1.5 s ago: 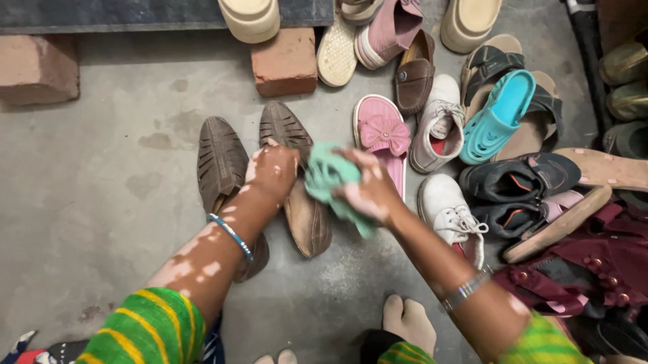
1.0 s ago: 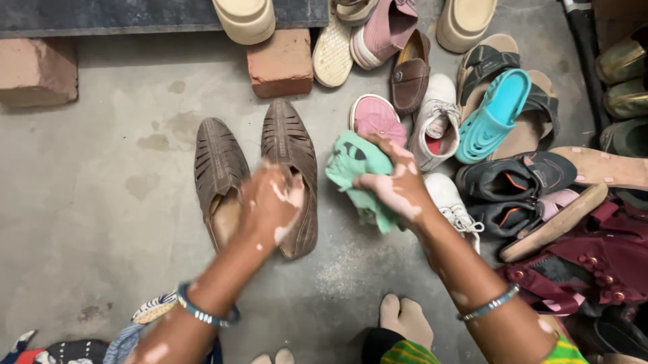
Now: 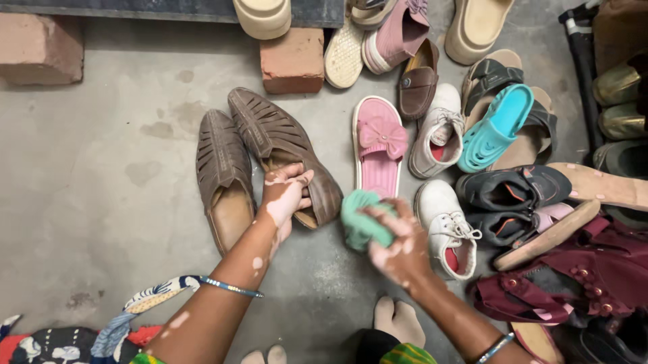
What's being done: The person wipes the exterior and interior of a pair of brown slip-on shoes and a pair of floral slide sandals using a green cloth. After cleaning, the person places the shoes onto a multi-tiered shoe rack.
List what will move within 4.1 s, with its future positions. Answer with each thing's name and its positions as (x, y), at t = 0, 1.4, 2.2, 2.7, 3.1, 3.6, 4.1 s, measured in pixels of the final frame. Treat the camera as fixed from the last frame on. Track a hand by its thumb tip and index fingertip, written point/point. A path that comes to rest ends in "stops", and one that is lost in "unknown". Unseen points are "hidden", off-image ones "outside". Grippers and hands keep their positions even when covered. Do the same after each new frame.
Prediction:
brown leather slip-on shoe: (283, 154) (280, 162) (331, 162) (324, 198) (344, 162) (321, 183) (322, 184)
green cloth: (364, 219) (375, 180) (330, 167) (345, 105) (302, 179) (320, 124) (324, 147)
left hand: (310, 173)/(307, 166) (310, 199)/(305, 196) (343, 252)/(346, 239) (351, 248)/(353, 248) (344, 244)/(344, 244) (338, 242)/(342, 226) (340, 241)/(344, 239)
right hand: (372, 233)/(365, 209) (382, 191)/(379, 156) (302, 214)/(271, 195) (312, 142)/(299, 141) (268, 222)/(262, 216) (351, 124)/(317, 111) (347, 184)/(318, 154)

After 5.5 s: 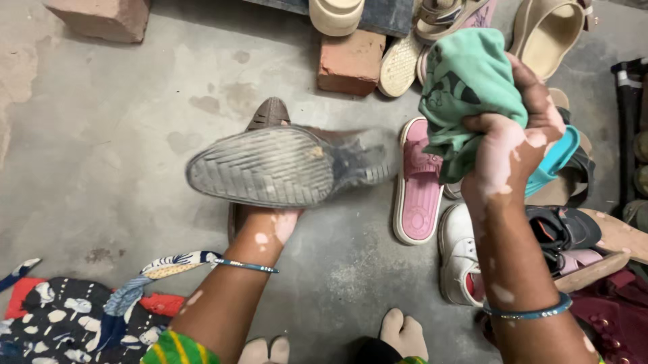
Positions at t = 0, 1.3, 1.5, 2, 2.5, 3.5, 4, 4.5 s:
brown leather slip-on shoe: (292, 167) (343, 137) (344, 157) (342, 173) (344, 170) (340, 173) (339, 159) (344, 171)
green cloth: (468, 96) (396, 114) (391, 111) (375, 190) (370, 219) (369, 201) (388, 188) (393, 236)
left hand: (266, 125)/(301, 115) (324, 163)/(314, 145) (323, 181)/(319, 172) (326, 190)/(322, 180) (320, 191)/(339, 169) (327, 163)/(339, 147) (334, 168)/(340, 162) (336, 178)/(346, 157)
right hand: (483, 118)/(504, 58) (419, 136)/(403, 92) (413, 138)/(398, 94) (388, 204)/(382, 182) (394, 248)/(370, 225) (339, 219)/(323, 207) (343, 231)/(328, 221) (376, 284)/(361, 270)

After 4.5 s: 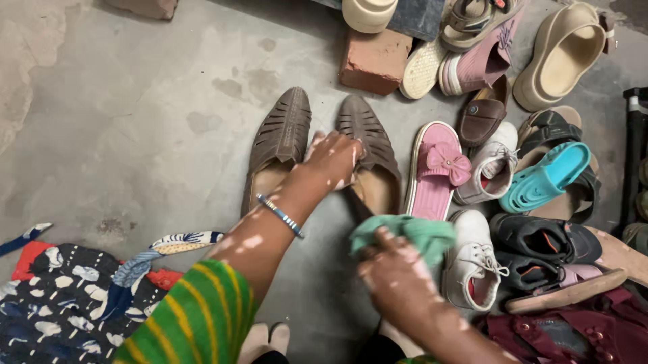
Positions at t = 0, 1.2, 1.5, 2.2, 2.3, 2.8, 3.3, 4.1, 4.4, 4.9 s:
brown leather slip-on shoe: (371, 164) (353, 139) stops
brown leather slip-on shoe: (276, 157) (276, 157) (274, 161) (301, 174) (298, 178) (294, 169) (307, 156) (309, 101) (293, 74) (292, 70)
green cloth: (403, 236) (416, 144) (350, 128) (340, 119) (315, 137) (354, 125) (363, 123) (344, 109) (319, 199) (338, 194)
left hand: (351, 173)/(362, 154) (341, 167)/(326, 133) (279, 174)/(258, 130) (278, 170)/(288, 161) (276, 167)/(285, 161) (321, 183)/(308, 184) (309, 155)/(310, 159) (291, 102)/(292, 109) (263, 96)/(276, 88) (260, 77)/(280, 63)
right hand: (383, 281)/(368, 267) (425, 159)/(421, 118) (360, 138)/(356, 92) (332, 147)/(333, 111) (318, 165)/(314, 133) (352, 150)/(353, 116) (356, 139)/(365, 102) (338, 121)/(358, 82) (313, 223)/(317, 185) (327, 204)/(338, 171)

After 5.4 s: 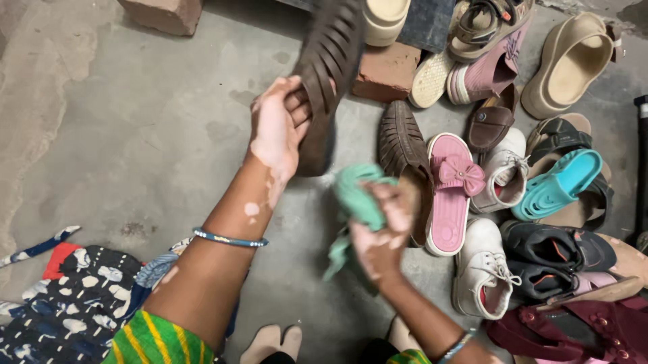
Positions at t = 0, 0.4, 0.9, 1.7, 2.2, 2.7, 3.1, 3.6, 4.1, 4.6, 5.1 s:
brown leather slip-on shoe: (326, 81) (322, 151) (319, 169) (313, 185) (315, 174) (321, 172) (318, 164) (318, 168) (296, 107) (247, 120) (323, 124)
green cloth: (357, 202) (418, 159) (365, 181) (270, 117) (375, 179) (397, 192) (348, 179) (387, 200) (434, 149) (416, 156) (403, 165)
left hand: (289, 77)/(308, 76) (333, 161)/(318, 152) (326, 195)/(318, 183) (318, 197)/(311, 188) (320, 194)/(313, 185) (328, 185)/(319, 178) (324, 177)/(325, 175) (318, 168)/(315, 166) (256, 113)/(260, 112) (242, 130)/(261, 119) (313, 134)/(322, 128)
right hand: (358, 211)/(365, 183) (421, 163)/(441, 127) (355, 191)/(367, 152) (292, 130)/(262, 106) (395, 197)/(373, 158) (410, 213)/(390, 175) (347, 218)/(332, 168) (393, 225)/(373, 202) (425, 163)/(433, 121) (416, 164)/(423, 123) (399, 173)/(405, 132)

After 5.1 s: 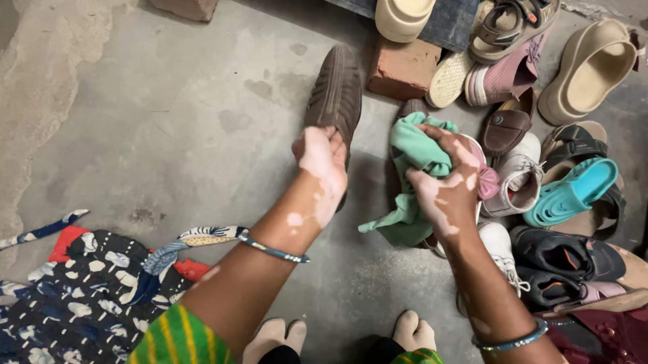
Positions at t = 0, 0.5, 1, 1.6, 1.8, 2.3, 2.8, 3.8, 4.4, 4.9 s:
brown leather slip-on shoe: (402, 167) (402, 167) (402, 167) (402, 167) (402, 167) (402, 167) (402, 167) (402, 167) (440, 195) (465, 206)
brown leather slip-on shoe: (332, 119) (326, 140) (317, 149) (319, 148) (320, 140) (317, 140) (328, 148) (337, 151) (329, 136) (328, 139)
green cloth: (417, 164) (410, 164) (315, 110) (365, 148) (335, 164) (336, 194) (372, 166) (355, 245) stops
left hand: (321, 130)/(330, 124) (310, 112)/(307, 124) (289, 149)/(271, 89) (301, 149)/(290, 118) (312, 161)/(295, 129) (307, 154)/(295, 129) (321, 151)/(308, 135) (339, 233)/(349, 210) (279, 168)/(281, 149) (309, 158)/(304, 152)
right hand: (413, 172)/(420, 130) (406, 172)/(411, 129) (324, 147)/(300, 101) (372, 167)/(347, 133) (348, 192)/(327, 151) (338, 184)/(320, 147) (371, 171)/(370, 137) (387, 247)/(418, 211) (471, 213)/(458, 201) (488, 208)/(472, 197)

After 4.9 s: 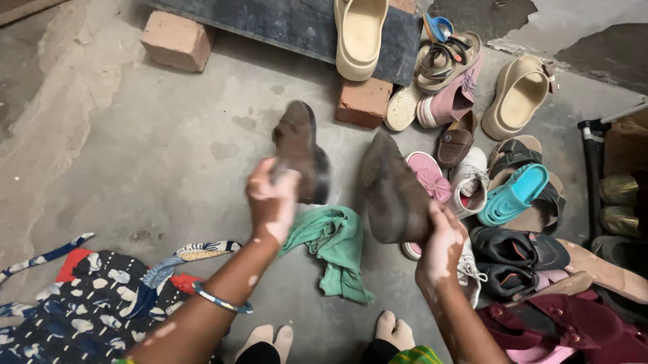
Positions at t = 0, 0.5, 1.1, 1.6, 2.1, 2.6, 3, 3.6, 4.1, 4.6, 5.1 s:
brown leather slip-on shoe: (391, 190) (372, 172) (370, 170) (511, 198) hidden hidden hidden outside outside outside outside
brown leather slip-on shoe: (301, 155) (323, 167) (325, 164) (418, 154) outside hidden outside outside outside outside outside
left hand: (289, 172)/(285, 169) (332, 232)/(341, 214) (333, 226)/(339, 218) (399, 230)/(408, 230) outside outside outside outside outside outside outside
right hand: (437, 205)/(426, 198) (362, 222)/(361, 203) (362, 226)/(358, 202) (434, 241)/(438, 210) outside outside outside outside outside outside outside

